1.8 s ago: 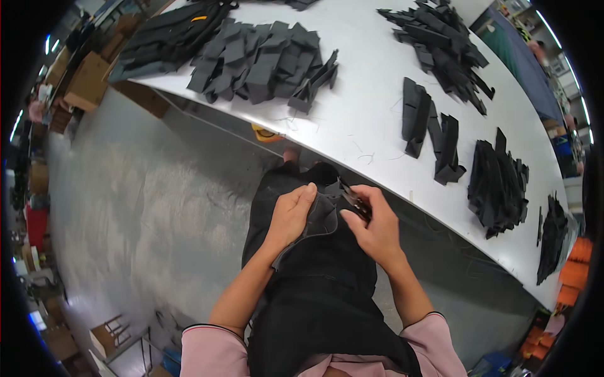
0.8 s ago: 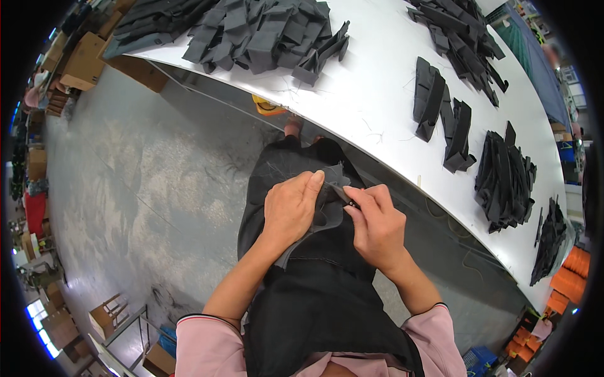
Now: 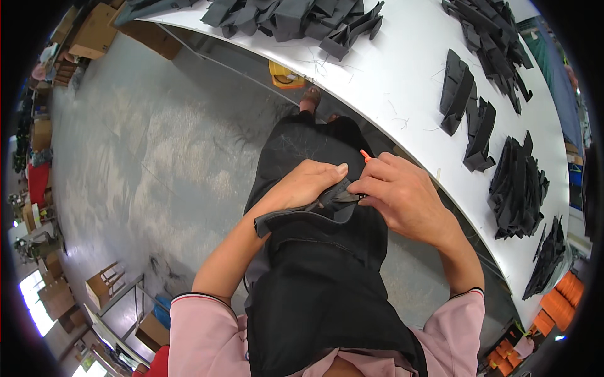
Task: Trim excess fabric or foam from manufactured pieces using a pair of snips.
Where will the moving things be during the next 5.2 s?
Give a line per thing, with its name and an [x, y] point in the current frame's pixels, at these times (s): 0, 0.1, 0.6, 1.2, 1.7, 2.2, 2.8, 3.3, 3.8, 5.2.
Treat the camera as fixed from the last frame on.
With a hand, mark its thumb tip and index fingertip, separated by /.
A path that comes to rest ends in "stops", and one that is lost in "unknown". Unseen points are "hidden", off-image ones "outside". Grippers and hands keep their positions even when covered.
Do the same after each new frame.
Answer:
dark grey fabric strap: [321, 207] [320, 209] [321, 211] [332, 203] [346, 192] [331, 165] [332, 161] [334, 160] [335, 157] [315, 160]
thread snips with orange cord: [357, 196] [355, 197] [357, 194] [369, 199] [368, 212] [363, 202] [350, 202] [350, 202] [363, 202] [336, 220]
left hand: [345, 166]/[340, 191] [347, 168]/[345, 192] [348, 172]/[346, 195] [339, 164]/[326, 185] [341, 177]/[345, 174] [327, 195]/[315, 162] [328, 194]/[313, 159] [329, 193]/[315, 158] [330, 190]/[315, 157] [301, 153]/[324, 152]
right hand: [368, 203]/[358, 189] [368, 203]/[357, 190] [366, 200]/[362, 188] [371, 211]/[368, 191] [372, 206]/[365, 194] [360, 209]/[364, 188] [353, 209]/[356, 197] [351, 210]/[355, 195] [361, 207]/[364, 195] [335, 218]/[334, 209]

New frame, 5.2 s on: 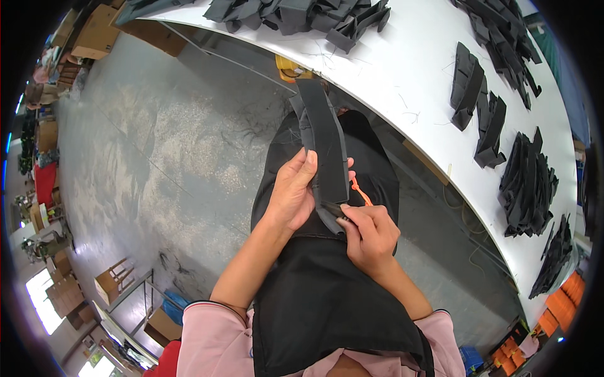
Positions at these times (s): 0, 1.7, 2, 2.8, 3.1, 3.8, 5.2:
dark grey fabric strap: [324, 156] [318, 166] [303, 171] [315, 172] [319, 172] [322, 173] [336, 184]
thread snips with orange cord: [345, 217] [358, 191] [347, 190] [323, 210] [319, 209] [351, 198] [356, 175]
left hand: [309, 149]/[334, 148] [301, 167]/[312, 166] [301, 166]/[306, 184] [322, 175]/[319, 191] [325, 174]/[325, 192] [324, 164]/[337, 153] [347, 182]/[350, 175]
right hand: [345, 214]/[344, 206] [356, 196]/[361, 184] [342, 194]/[347, 180] [327, 214]/[328, 202] [324, 211]/[325, 202] [340, 202]/[348, 177] [358, 181]/[361, 165]

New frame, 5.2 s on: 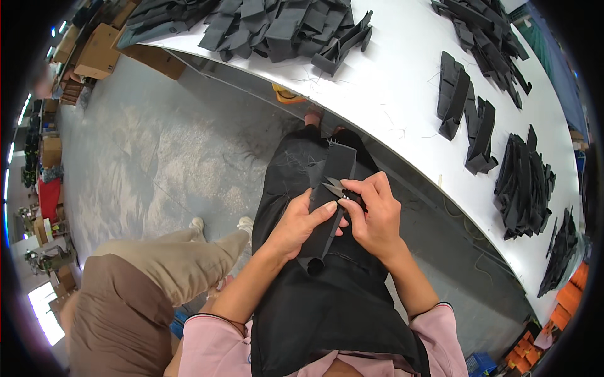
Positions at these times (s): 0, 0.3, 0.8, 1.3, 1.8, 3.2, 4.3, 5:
dark grey fabric strap: [326, 203] [326, 202] [322, 218] [325, 209] [324, 211] [320, 178] [329, 184] [328, 222]
thread snips with orange cord: [343, 193] [366, 192] [367, 200] [370, 183] [357, 176] [364, 187] [372, 192] [368, 192]
left hand: [335, 200]/[340, 194] [334, 198]/[338, 186] [315, 182]/[340, 193] [320, 176]/[336, 169] [328, 180]/[337, 163] [323, 200]/[344, 175] [334, 202]/[337, 181] [338, 197]/[346, 182]
right hand: [346, 199]/[347, 183] [364, 196]/[369, 181] [363, 210]/[367, 194] [357, 184]/[366, 164] [353, 181]/[358, 163] [363, 193]/[366, 182] [368, 197]/[372, 185] [363, 196]/[369, 183]

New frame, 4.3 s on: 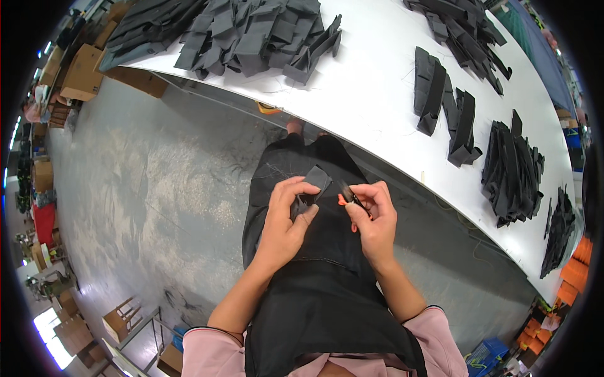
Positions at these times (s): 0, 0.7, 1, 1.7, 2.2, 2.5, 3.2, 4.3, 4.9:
dark grey fabric strap: [307, 193] [309, 230] [316, 198] [312, 193] [305, 213] [303, 214] [309, 216] [306, 225] [310, 218]
thread snips with orange cord: [351, 196] [345, 198] [351, 186] [347, 192] [352, 176] [330, 202] [331, 204] [341, 217] [340, 221]
left hand: [314, 210]/[314, 189] [315, 205]/[324, 189] [317, 203]/[321, 185] [322, 208]/[318, 178] [308, 202]/[314, 196] [309, 201]/[314, 197] [315, 211]/[321, 202] [314, 226]/[319, 223] [316, 218]/[321, 214]
right hand: [347, 202]/[350, 189] [341, 201]/[345, 189] [347, 194]/[352, 181] [332, 191]/[341, 174] [339, 174]/[348, 160] [331, 208]/[334, 193] [335, 208]/[333, 195] [345, 221]/[340, 210] [343, 226]/[343, 212]

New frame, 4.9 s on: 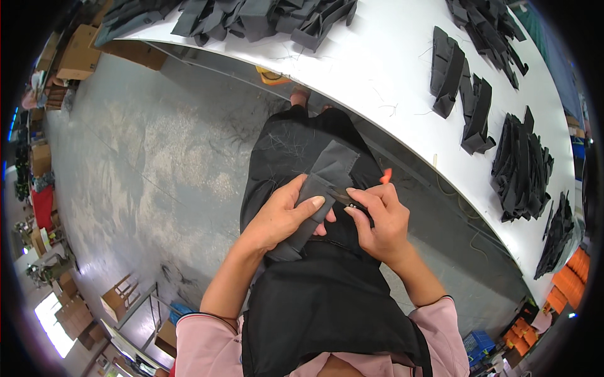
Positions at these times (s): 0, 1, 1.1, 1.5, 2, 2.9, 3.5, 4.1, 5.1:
thread snips with orange cord: [349, 202] [335, 188] [334, 189] [355, 191] [347, 181] [347, 196] [351, 185] [333, 205] [359, 182]
left hand: [323, 197]/[328, 192] [309, 178]/[320, 179] [305, 176]/[319, 178] [309, 178]/[323, 179] [316, 185]/[326, 181] [318, 190]/[323, 189] [317, 197]/[308, 172] [311, 204]/[307, 173] [316, 195]/[316, 175]
right hand: [352, 207]/[354, 192] [338, 197]/[336, 183] [337, 196]/[336, 183] [351, 196]/[355, 179] [357, 186]/[350, 170] [347, 197]/[341, 185] [349, 195]/[350, 177] [329, 194]/[336, 185] [337, 180]/[334, 175]

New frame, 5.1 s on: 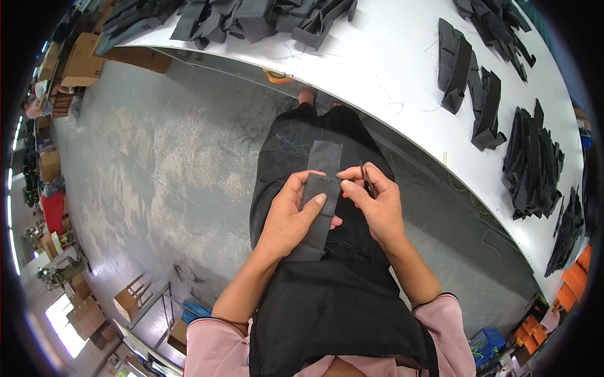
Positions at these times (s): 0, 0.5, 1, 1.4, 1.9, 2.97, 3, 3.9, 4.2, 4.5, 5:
thread snips with orange cord: [367, 183] [342, 194] [335, 222] [365, 180] [362, 194] [349, 197] [349, 197] [347, 200] [366, 194] [357, 199] [353, 202]
left hand: [323, 197]/[323, 177] [323, 202]/[319, 179] [321, 205]/[321, 183] [326, 201]/[324, 187] [322, 196]/[325, 184] [332, 203]/[335, 192] [333, 204]/[335, 192] [335, 203]/[336, 195] [332, 197]/[334, 196] [327, 197]/[332, 195] [330, 203]/[326, 198]
right hand: [344, 181]/[342, 176] [337, 191]/[338, 182] [328, 207]/[334, 204] [339, 185]/[344, 190] [362, 202]/[367, 181] [360, 204]/[356, 188] [359, 204]/[355, 189] [354, 207]/[354, 191] [354, 202]/[361, 181] [337, 205]/[343, 197] [335, 210]/[337, 199]

